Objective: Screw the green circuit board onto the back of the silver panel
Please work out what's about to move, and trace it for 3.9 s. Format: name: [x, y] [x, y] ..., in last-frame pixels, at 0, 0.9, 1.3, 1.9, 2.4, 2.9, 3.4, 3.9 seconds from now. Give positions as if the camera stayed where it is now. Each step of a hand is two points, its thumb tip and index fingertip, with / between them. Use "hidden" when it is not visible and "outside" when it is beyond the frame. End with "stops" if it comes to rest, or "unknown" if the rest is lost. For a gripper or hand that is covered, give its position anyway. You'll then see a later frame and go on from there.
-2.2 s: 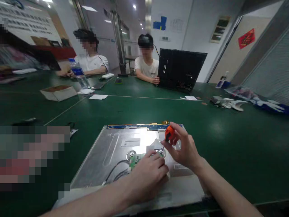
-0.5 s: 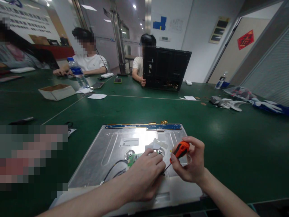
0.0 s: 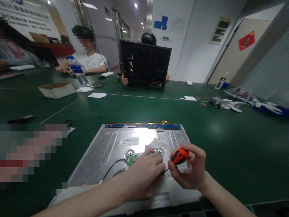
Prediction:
orange and black screwdriver: [177, 159] [175, 159] [173, 159] [171, 158] [173, 161] [171, 162] [174, 163] [174, 162]
right hand: [131, 166]/[142, 150] [131, 171]/[138, 150] [131, 169]/[139, 152] [133, 171]/[137, 151] [132, 172]/[137, 153] [130, 173]/[132, 157] [134, 172]/[136, 151] [133, 172]/[137, 153]

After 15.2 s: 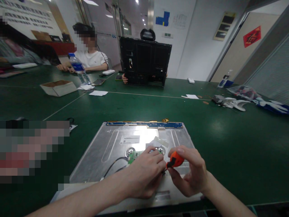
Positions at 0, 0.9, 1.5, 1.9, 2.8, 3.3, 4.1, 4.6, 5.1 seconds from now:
orange and black screwdriver: [175, 160] [175, 160] [176, 160] [177, 159] [177, 155] [175, 156] [175, 156] stops
right hand: [134, 170]/[135, 154] [136, 169]/[137, 154] [135, 170]/[135, 153] [133, 166]/[136, 150] [132, 160]/[136, 142] [132, 163]/[137, 146] [134, 166]/[136, 148] [133, 168]/[135, 149] [133, 166]/[138, 149]

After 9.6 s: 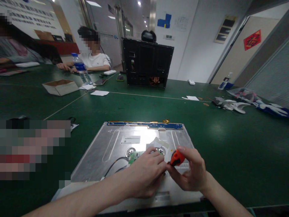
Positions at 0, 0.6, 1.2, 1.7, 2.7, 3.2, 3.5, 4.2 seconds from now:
right hand: [131, 166]/[137, 150] [134, 166]/[138, 151] [137, 168]/[136, 154] [133, 168]/[136, 152] [131, 168]/[133, 156] [133, 170]/[136, 154] [133, 166]/[141, 151] [131, 167]/[132, 152]

